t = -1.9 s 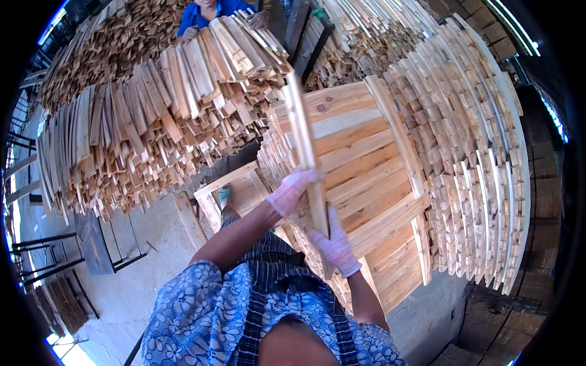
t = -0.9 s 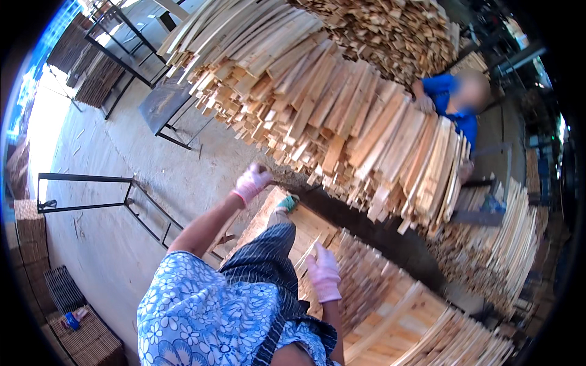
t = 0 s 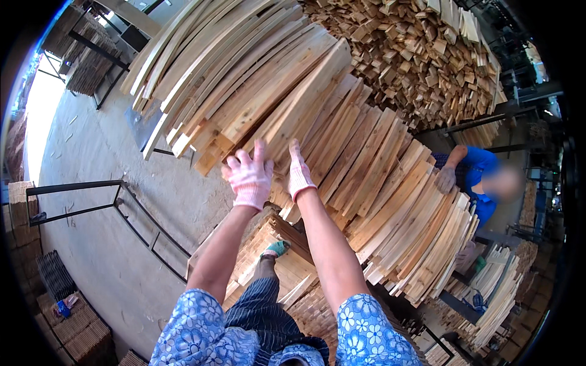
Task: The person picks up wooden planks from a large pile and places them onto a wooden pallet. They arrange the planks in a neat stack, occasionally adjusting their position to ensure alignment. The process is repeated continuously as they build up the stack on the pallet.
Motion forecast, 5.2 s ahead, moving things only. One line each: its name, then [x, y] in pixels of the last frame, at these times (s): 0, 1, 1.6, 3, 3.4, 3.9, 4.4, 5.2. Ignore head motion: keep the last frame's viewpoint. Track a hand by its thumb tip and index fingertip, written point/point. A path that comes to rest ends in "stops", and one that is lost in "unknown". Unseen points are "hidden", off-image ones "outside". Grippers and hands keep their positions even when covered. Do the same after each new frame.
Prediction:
bundle of wooden planks: [298, 110] [313, 133] [302, 202] outside outside outside outside outside
left hand: [266, 159]/[254, 139] [299, 175]/[276, 162] [270, 232]/[272, 222] outside outside outside outside outside
right hand: [295, 140]/[289, 149] [317, 165]/[322, 165] [310, 245]/[306, 226] outside outside outside outside outside

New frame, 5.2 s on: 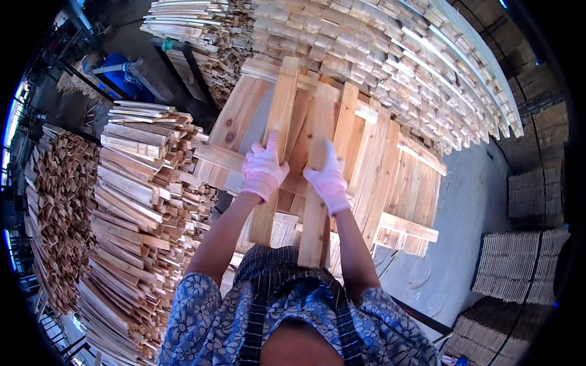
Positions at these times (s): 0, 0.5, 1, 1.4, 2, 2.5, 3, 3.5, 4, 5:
bundle of wooden planks: [307, 157] [336, 152] [336, 159] [310, 157] [342, 164] [389, 185] [389, 184] [379, 186] [375, 190] hidden
left hand: [285, 164]/[271, 134] [285, 163]/[279, 134] [325, 156]/[316, 133] [270, 137]/[254, 112] [319, 163]/[304, 129] [412, 202]/[401, 179] [424, 200]/[415, 178] [277, 193]/[288, 170] [261, 165]/[266, 158] [137, 228]/[125, 239]
right hand: [311, 169]/[332, 139] [397, 185]/[411, 176] [376, 171]/[389, 154] [313, 146]/[344, 134] [320, 164]/[328, 154] [411, 195]/[422, 190] [416, 184]/[412, 177] [413, 187]/[416, 181] [327, 198]/[317, 180] [166, 247]/[171, 240]

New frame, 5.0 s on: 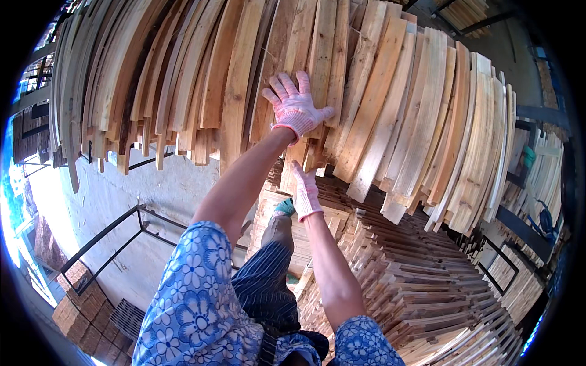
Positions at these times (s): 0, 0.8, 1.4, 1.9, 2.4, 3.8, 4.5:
bundle of wooden planks: [311, 69] [299, 75] [311, 78] [297, 175] [360, 283] outside outside
left hand: [326, 110]/[297, 74] [307, 107]/[285, 71] [311, 117]/[287, 87] [282, 208]/[268, 177] [330, 321]/[327, 259] outside/[388, 365] [385, 349]/[410, 338]
right hand: [293, 171]/[301, 159] [304, 141]/[301, 145] [312, 118]/[325, 115] [295, 198]/[299, 185] [351, 307]/[361, 273] outside outside

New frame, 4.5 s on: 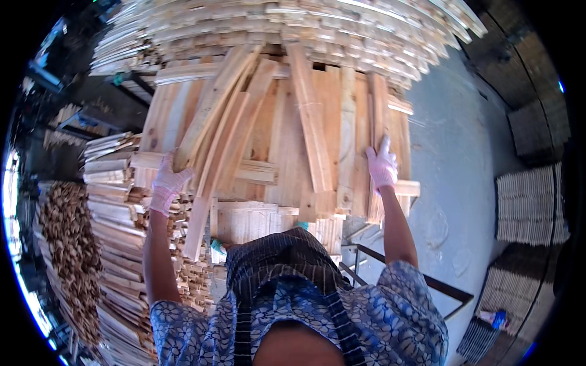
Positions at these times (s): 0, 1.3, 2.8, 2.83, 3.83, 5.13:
bundle of wooden planks: [233, 128] [231, 123] [225, 135] [229, 139] [259, 139] [383, 157]
small stack of narrow wooden slats: hidden hidden hidden hidden [195, 96] [200, 120]
left hand: [189, 170]/[176, 150] [194, 175]/[182, 152] [205, 211]/[187, 180] [210, 215]/[191, 183] [196, 161]/[181, 135] [382, 157]/[375, 127]
right hand: [368, 149]/[388, 137] [396, 156]/[405, 145] [397, 156]/[404, 146] [396, 158]/[402, 148] [253, 127]/[281, 109] [401, 152]/[410, 147]

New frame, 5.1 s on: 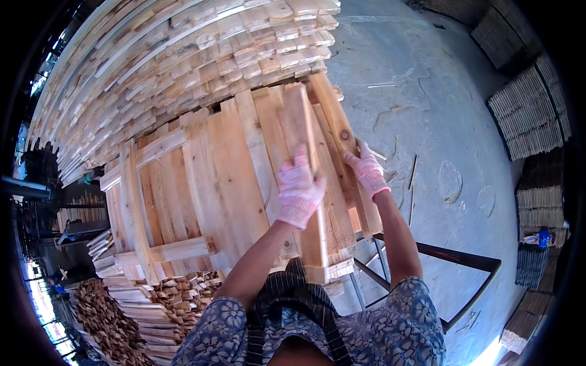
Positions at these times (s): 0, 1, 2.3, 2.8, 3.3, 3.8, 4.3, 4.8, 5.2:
bundle of wooden planks: [325, 169] [332, 142] hidden [322, 160] stops
small stack of narrow wooden slats: [137, 212] [137, 212] [162, 180] [168, 204] [277, 176] [281, 100] [263, 101] [272, 102] [272, 102]
pair of long wooden slats: hidden hidden [144, 312] [122, 280] [164, 219] [163, 210] [156, 217] [256, 297] [289, 266]
left hand: [318, 174]/[296, 145] [346, 182]/[336, 161] [164, 299]/[161, 309] [159, 316]/[151, 307] [187, 277]/[167, 265] [164, 218]/[145, 205] [165, 234]/[142, 217] [243, 304]/[261, 294] [278, 262]/[292, 252]
right hand: [345, 152]/[358, 138] [345, 132]/[363, 116] [155, 178]/[159, 152] [154, 203]/[158, 171] [283, 202]/[270, 170] [288, 106]/[265, 101] [266, 104]/[239, 100] [348, 122]/[357, 106] [342, 121]/[355, 108]

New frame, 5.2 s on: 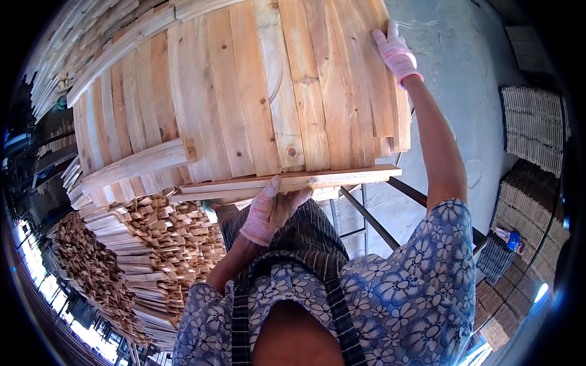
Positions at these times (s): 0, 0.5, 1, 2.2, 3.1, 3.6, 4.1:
pair of long wooden slats: [288, 183] [312, 174] [291, 160] hidden hidden hidden hidden
left hand: [276, 178]/[291, 166] [318, 165]/[334, 164] [351, 196]/[350, 173] [173, 256]/[175, 255] [173, 288]/[181, 287] [162, 282]/[174, 283] [158, 284]/[175, 286]
right hand: [374, 31]/[389, 24] [376, 40]/[380, 28] [356, 182]/[327, 153] [170, 248]/[168, 245] [150, 280]/[145, 264] [144, 280]/[147, 263] [150, 282]/[146, 263]

